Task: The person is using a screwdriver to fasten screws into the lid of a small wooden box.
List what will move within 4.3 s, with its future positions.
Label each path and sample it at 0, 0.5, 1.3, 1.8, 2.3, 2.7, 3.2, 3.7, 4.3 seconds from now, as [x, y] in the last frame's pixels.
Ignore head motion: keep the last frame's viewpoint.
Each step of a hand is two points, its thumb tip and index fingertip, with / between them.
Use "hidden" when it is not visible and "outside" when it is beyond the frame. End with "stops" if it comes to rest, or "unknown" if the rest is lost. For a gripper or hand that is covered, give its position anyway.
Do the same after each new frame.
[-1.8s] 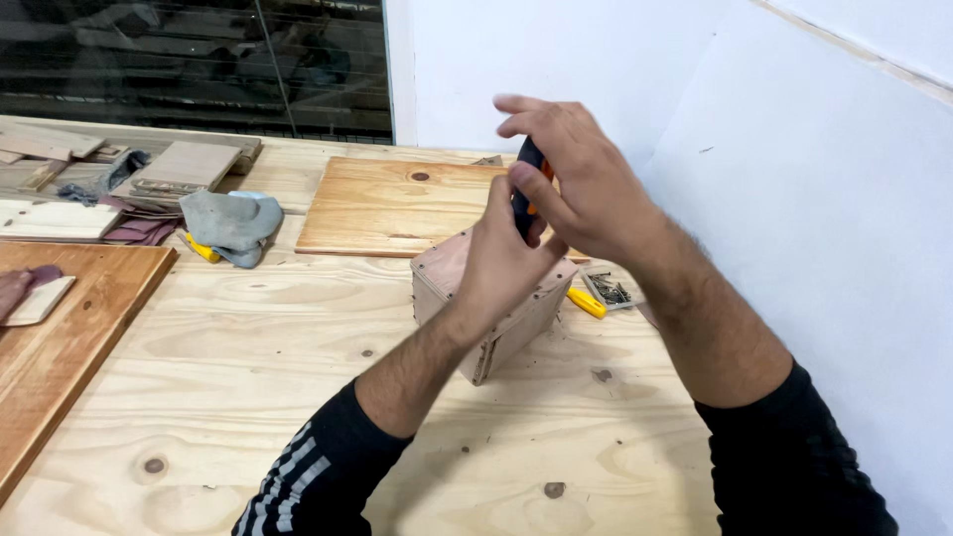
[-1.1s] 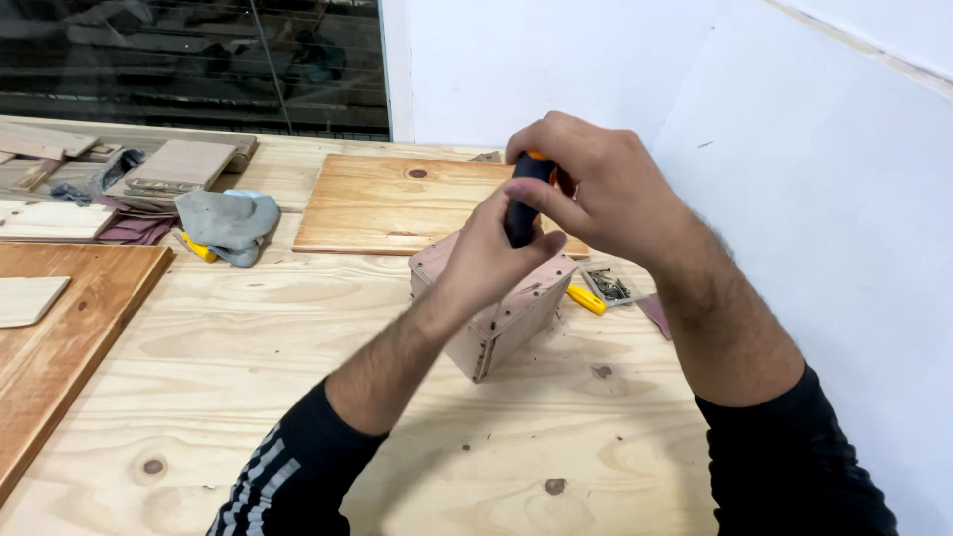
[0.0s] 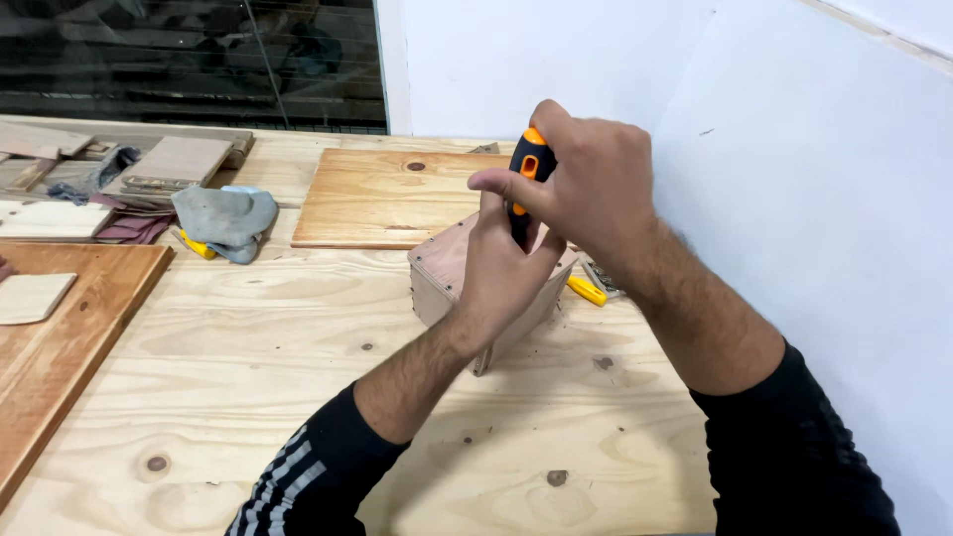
black and orange screwdriver: [523, 208] [522, 212] [530, 224] [511, 222] [518, 223] [511, 223] [641, 315] [629, 323] [633, 320]
small wooden box: [484, 298] [484, 298] [527, 289] [513, 291] stops
left hand: [561, 228]/[523, 216] [562, 237]/[524, 218] [506, 355]/[507, 270] [507, 333]/[500, 289] [506, 336]/[499, 291] [505, 337]/[498, 290] [462, 277]/[436, 224] [467, 292]/[431, 230] [459, 294]/[432, 243]
right hand: [476, 183]/[547, 152] [486, 171]/[526, 161] [550, 139]/[539, 175] [508, 107]/[506, 152] [520, 127]/[522, 162] [479, 143]/[496, 141] [593, 289]/[595, 270] [584, 296]/[584, 274] [587, 296]/[583, 278]

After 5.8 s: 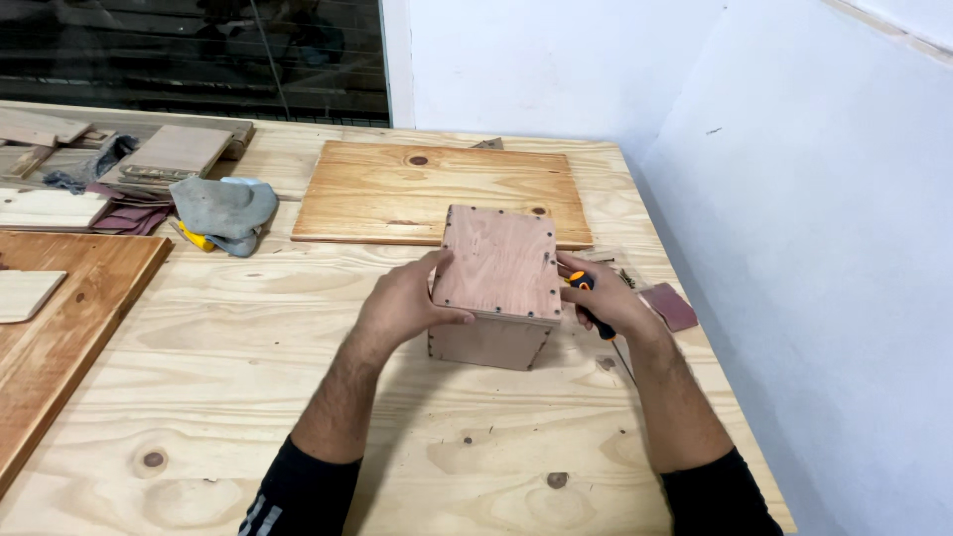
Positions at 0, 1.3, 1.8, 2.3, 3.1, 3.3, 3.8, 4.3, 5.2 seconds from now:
left hand: [466, 322]/[446, 252] [485, 321]/[453, 262] stops
right hand: [563, 293]/[556, 257] [618, 257]/[619, 262] [607, 265]/[613, 262] [618, 259]/[612, 267] [613, 266]/[606, 265] [609, 267]/[605, 266] [617, 257]/[622, 261] [609, 263]/[603, 263] [611, 266]/[614, 267]

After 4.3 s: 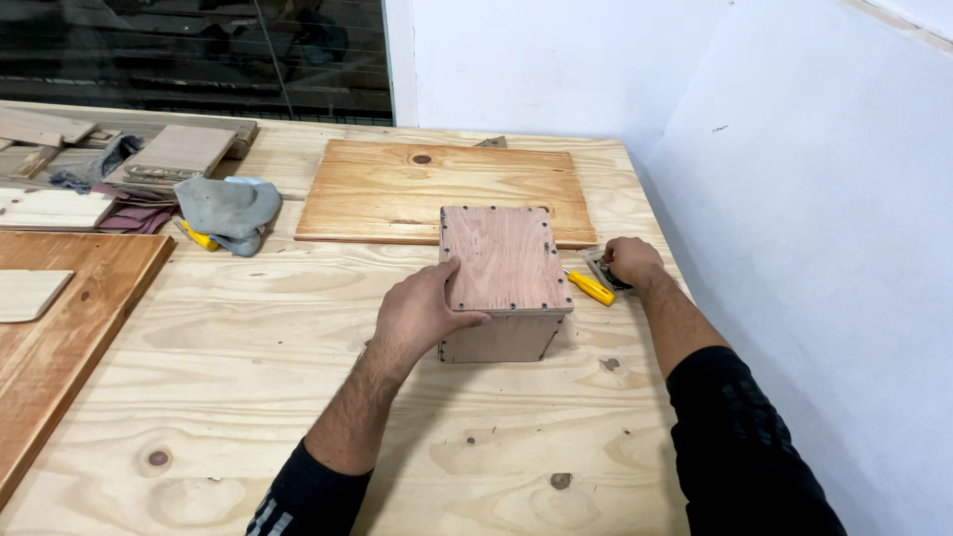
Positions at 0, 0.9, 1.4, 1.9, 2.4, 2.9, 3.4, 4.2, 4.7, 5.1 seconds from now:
black and orange screwdriver: hidden hidden [634, 309] [555, 349] [561, 357] [567, 361] [574, 337] [601, 338] [582, 301] [555, 283]
small dark screw: hidden hidden [564, 247] [490, 282] [494, 290] stops
left hand: [485, 321]/[454, 261] [484, 322]/[454, 263] [489, 295]/[489, 266] [497, 298]/[493, 289] [493, 299]/[493, 292] [492, 298]/[494, 292] [493, 298]/[493, 293] [497, 295]/[496, 294] [495, 298]/[493, 296] [491, 299]/[489, 296]
right hand: [612, 263]/[606, 263] [614, 265]/[617, 266] [577, 248]/[575, 239] [495, 287]/[494, 280] [501, 292]/[498, 283] [501, 294]/[497, 283] [546, 272]/[554, 252] [592, 361]/[568, 361] [616, 303]/[597, 297] [587, 296]/[583, 284]

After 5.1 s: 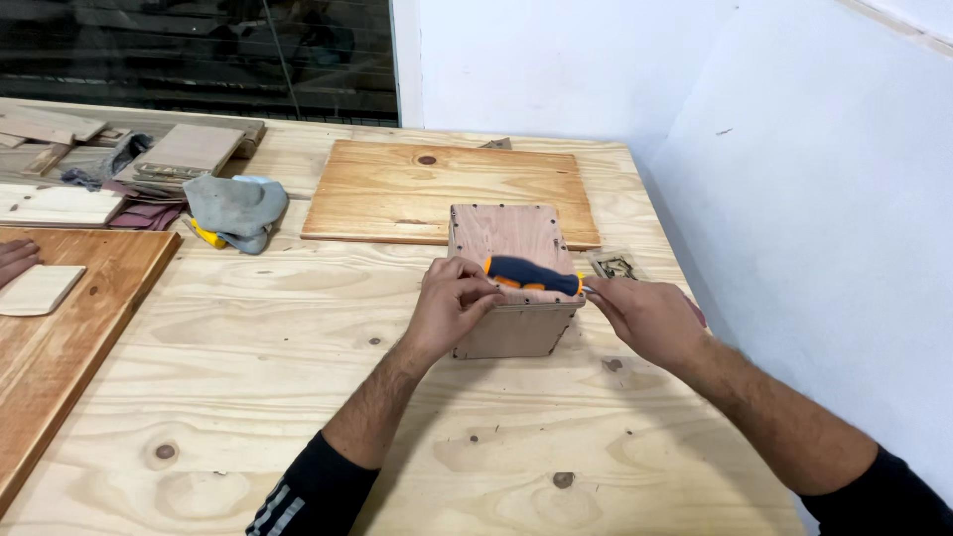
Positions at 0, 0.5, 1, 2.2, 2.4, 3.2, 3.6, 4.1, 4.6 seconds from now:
black and orange screwdriver: [563, 283] [564, 281] [562, 283] [557, 282] [579, 264] [636, 255] [602, 258] [558, 175] [543, 184]
right hand: [595, 296]/[590, 284] [593, 299]/[586, 287] [591, 298]/[585, 292] [581, 306]/[591, 314] [593, 291]/[600, 303] [616, 269]/[624, 221] [601, 197]/[634, 126] [599, 61]/[582, 77] [572, 77]/[558, 90]

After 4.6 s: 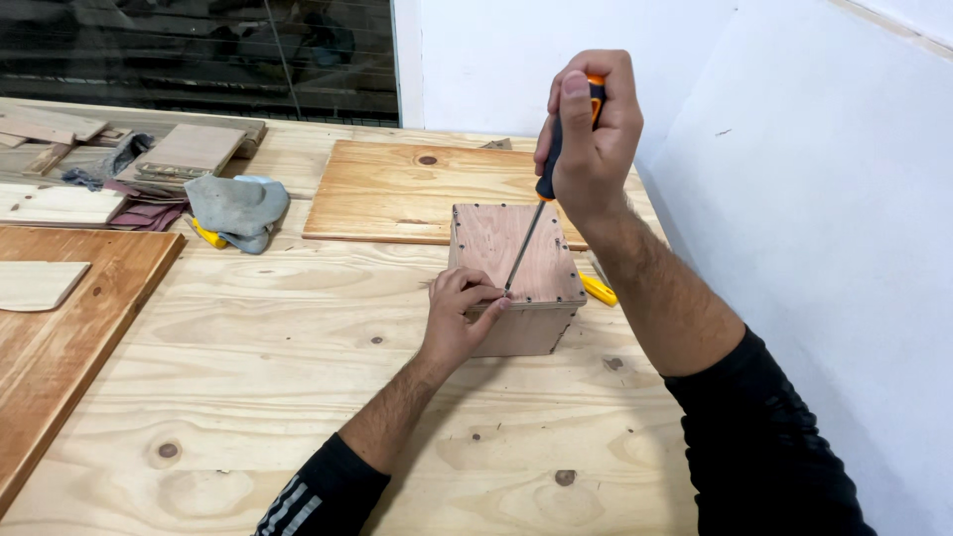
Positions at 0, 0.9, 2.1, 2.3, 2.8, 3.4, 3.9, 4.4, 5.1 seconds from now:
black and orange screwdriver: [548, 182] [544, 179] [543, 180] [540, 179] [557, 176] [547, 176] [529, 172] [530, 179] [533, 190]
left hand: [509, 300]/[506, 296] [507, 303]/[506, 301] [582, 178]/[570, 177] [586, 182]/[536, 185] [601, 191]/[561, 181] [586, 188]/[551, 178] [562, 180]/[538, 179] [570, 180]/[559, 191] [563, 218]/[526, 197]
right hand: [577, 75]/[563, 89] [561, 113]/[552, 69] [537, 102]/[546, 105] [553, 99]/[539, 95] [578, 104]/[565, 99] [558, 98]/[550, 108] [528, 116]/[528, 95] [508, 106]/[549, 111] [519, 127]/[518, 150]

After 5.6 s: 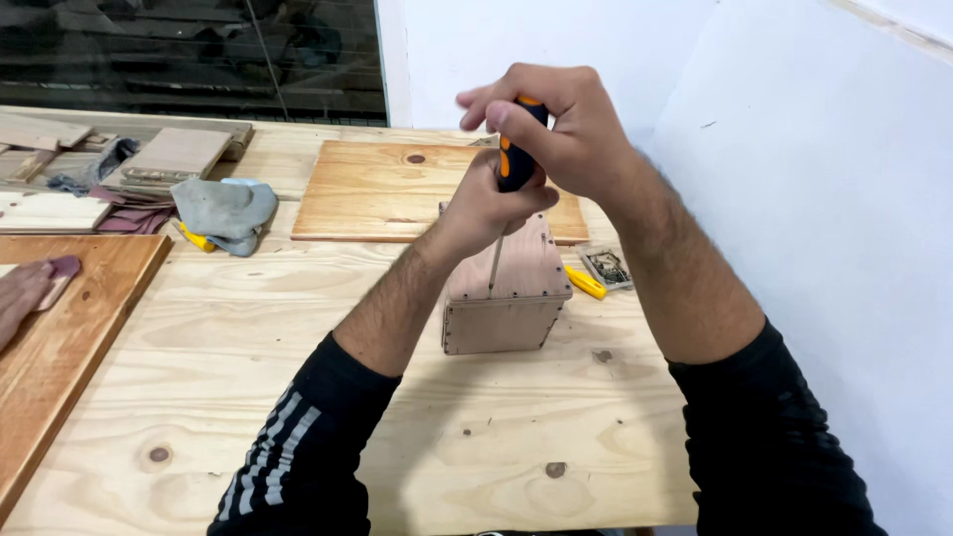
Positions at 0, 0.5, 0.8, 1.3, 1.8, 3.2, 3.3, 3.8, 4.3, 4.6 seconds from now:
black and orange screwdriver: [509, 185] [507, 175] [507, 185] [515, 195] [535, 180] [518, 187] [513, 179] [508, 180] [522, 182] [510, 180]
left hand: [551, 197]/[512, 192] [547, 169]/[535, 173] [545, 177]/[534, 147] [553, 203]/[525, 203] [486, 313]/[482, 270] stops
right hand: [492, 108]/[475, 125] [480, 88]/[492, 110] [490, 68]/[494, 105] [502, 109]/[526, 147] [564, 64]/[551, 101] [542, 76]/[558, 122] [528, 53]/[534, 109] [521, 62]/[535, 104] [549, 74]/[560, 112] [519, 73]/[511, 107]

